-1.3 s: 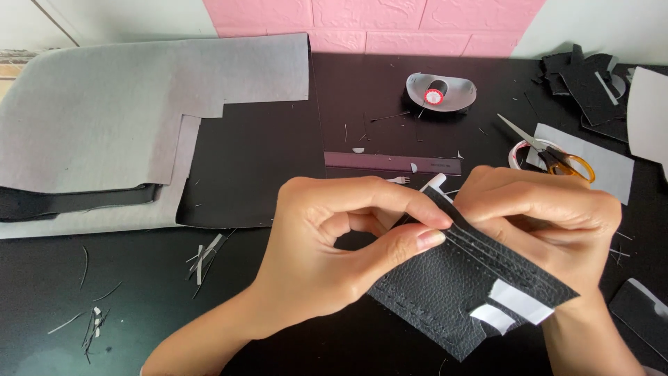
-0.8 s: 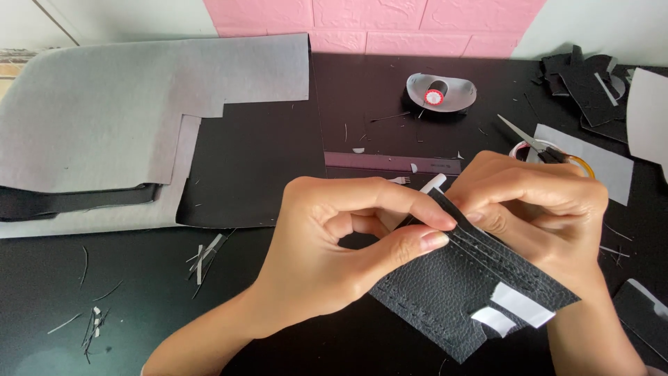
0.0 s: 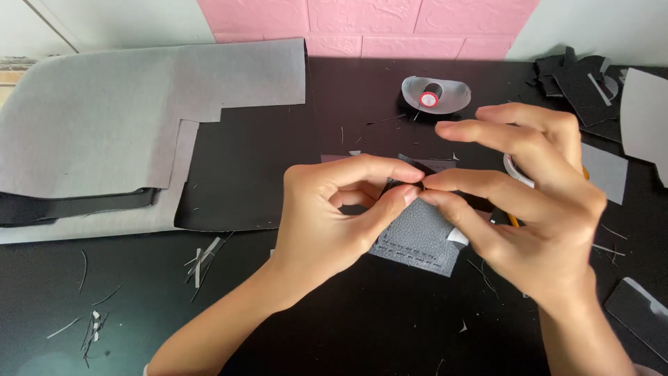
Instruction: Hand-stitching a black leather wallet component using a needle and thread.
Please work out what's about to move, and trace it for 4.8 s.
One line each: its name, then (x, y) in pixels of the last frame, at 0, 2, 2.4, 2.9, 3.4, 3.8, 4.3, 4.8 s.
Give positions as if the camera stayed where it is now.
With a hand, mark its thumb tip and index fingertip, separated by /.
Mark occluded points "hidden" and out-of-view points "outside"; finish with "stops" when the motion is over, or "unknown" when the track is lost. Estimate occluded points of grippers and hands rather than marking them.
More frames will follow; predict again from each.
black leather wallet piece: (420, 225) (412, 185) (417, 248) (421, 254) (426, 245) (424, 233) (430, 196) (435, 197)
sewing needle with black thread: (422, 188) hidden (451, 209) (456, 220) (455, 215) (467, 203) (463, 188) (464, 181)
left hand: (414, 189)/(418, 178) (391, 161)/(380, 125) (419, 224)/(411, 203) (419, 231)/(409, 217) (423, 227)/(411, 211) (413, 199)/(403, 195) (401, 169)/(401, 169) (409, 177)/(398, 185)
right hand: (427, 179)/(431, 181) (626, 158)/(576, 167) (477, 214)/(479, 207) (485, 240)/(475, 218) (486, 231)/(474, 214) (500, 208)/(496, 203) (479, 190)/(469, 190) (477, 182)/(474, 185)

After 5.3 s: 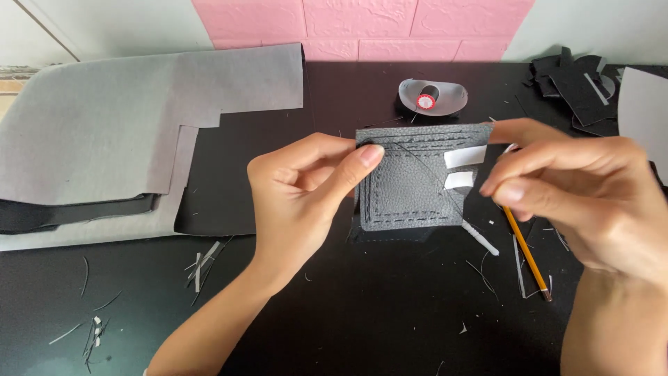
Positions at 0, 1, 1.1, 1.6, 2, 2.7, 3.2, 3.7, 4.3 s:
black leather wallet piece: (415, 178) (418, 175) (418, 175) (414, 181) (434, 218) (440, 229) (440, 229) (445, 196) (444, 188)
sewing needle with black thread: (507, 151) (433, 204) (432, 203) (452, 200) (440, 205) (446, 209) (446, 208) (449, 217) (433, 201)
left hand: (374, 154)/(370, 169) (386, 162)/(372, 174) (384, 159)/(364, 186) (384, 163)/(368, 176) (417, 199)/(397, 209) (425, 218)/(409, 209) (427, 216)/(411, 204) (421, 217)/(419, 210) (402, 212)/(415, 197)
right hand: (495, 191)/(487, 192) (443, 207)/(438, 206) (443, 207)/(437, 208) (474, 210)/(466, 198) (471, 204)/(464, 209) (482, 205)/(464, 212) (479, 204)/(462, 211) (469, 221)/(463, 231) (450, 212)/(438, 234)

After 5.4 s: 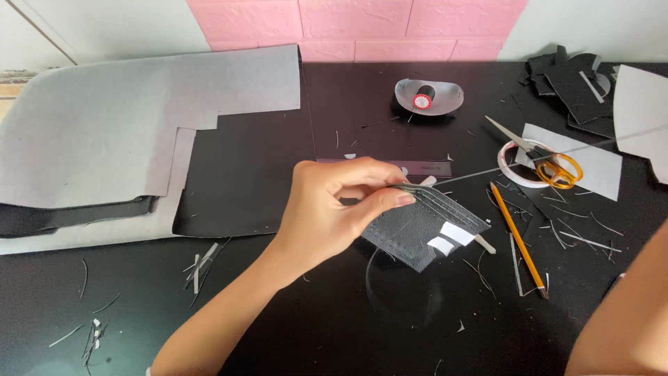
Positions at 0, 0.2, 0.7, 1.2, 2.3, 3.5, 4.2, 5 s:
black leather wallet piece: (420, 226) (423, 237) (422, 263) (452, 243) (446, 270) (451, 274) (451, 288) (444, 291)
sewing needle with black thread: hidden hidden hidden hidden (463, 265) hidden hidden (420, 205)
left hand: (410, 198)/(406, 189) (405, 201)/(398, 193) (400, 224)/(393, 211) (419, 235)/(416, 236) (399, 251)/(394, 281) (432, 248)/(435, 227) (428, 251)/(429, 223) (418, 243)/(414, 227)

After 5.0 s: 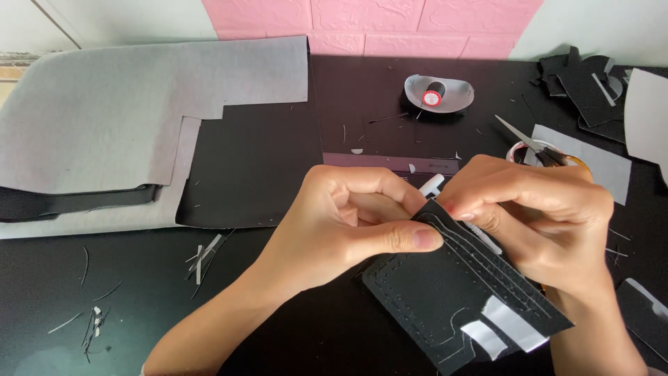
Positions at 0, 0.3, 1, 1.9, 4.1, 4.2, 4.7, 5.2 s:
black leather wallet piece: (457, 290) (454, 290) (449, 274) (421, 217) (463, 144) (472, 168) (496, 202) (493, 191)
sewing needle with black thread: (434, 202) (431, 202) hidden hidden hidden (498, 162) (507, 186) (509, 195)
left hand: (433, 240)/(427, 224) (430, 239)/(422, 221) (431, 219)/(435, 211) (413, 172)/(402, 176) (442, 114)/(429, 100) (467, 136)/(452, 120) (486, 183)/(475, 162) (484, 169)/(477, 165)
right hand: (458, 203)/(452, 216) (460, 205)/(448, 214) (454, 196)/(450, 205) (428, 166)/(427, 163) (612, 149)/(593, 163) (559, 156)/(542, 163) (535, 188)/(540, 179) (542, 203)/(538, 192)

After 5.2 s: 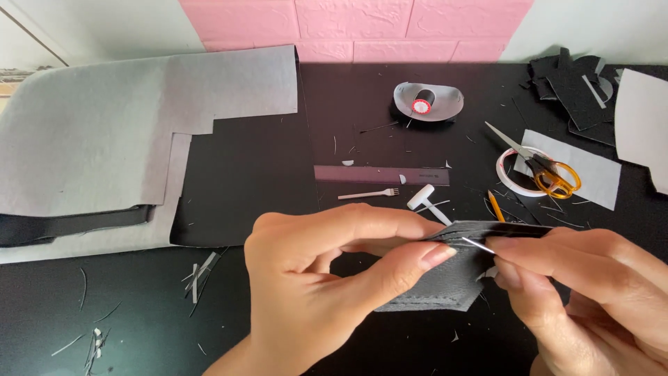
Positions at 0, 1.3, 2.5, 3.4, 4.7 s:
black leather wallet piece: (449, 269) (469, 205) (467, 190) (463, 217) (436, 247)
sewing needle with black thread: (478, 245) (476, 219) (451, 198) (522, 145) hidden
left hand: (440, 249)/(436, 238) (451, 215)/(441, 208) (431, 232)/(443, 207) (445, 200)/(447, 213) (417, 208)/(412, 197)
right hand: (508, 257)/(505, 245) (509, 225)/(489, 217) (485, 218)/(482, 223) (561, 114)/(551, 120) (553, 188)/(547, 190)

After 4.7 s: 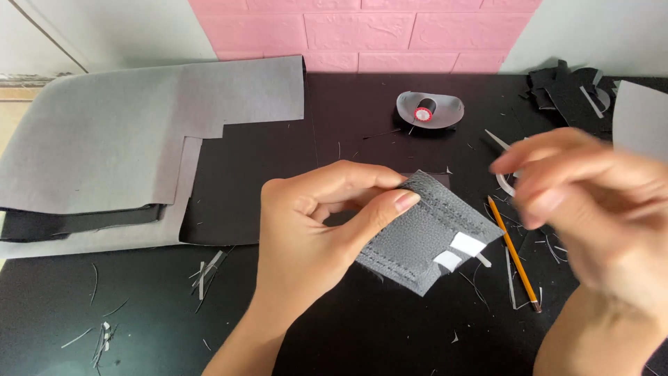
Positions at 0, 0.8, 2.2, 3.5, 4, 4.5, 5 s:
black leather wallet piece: (428, 234) (436, 233) (425, 213) (430, 227) (458, 245) (495, 275) (495, 287)
sewing needle with black thread: hidden hidden hidden hidden hidden (499, 275) (492, 288)
left hand: (411, 198)/(407, 189) (421, 202)/(423, 191) (407, 175)/(405, 182) (422, 189)/(417, 193) (446, 217)/(437, 207) (453, 267)/(474, 277) (462, 275)/(475, 282)
right hand: (540, 186)/(534, 188) (474, 223)/(469, 233) (476, 212)/(467, 212) (466, 229)/(461, 237) (524, 207)/(508, 206) (556, 264)/(515, 255) (544, 280)/(508, 266)

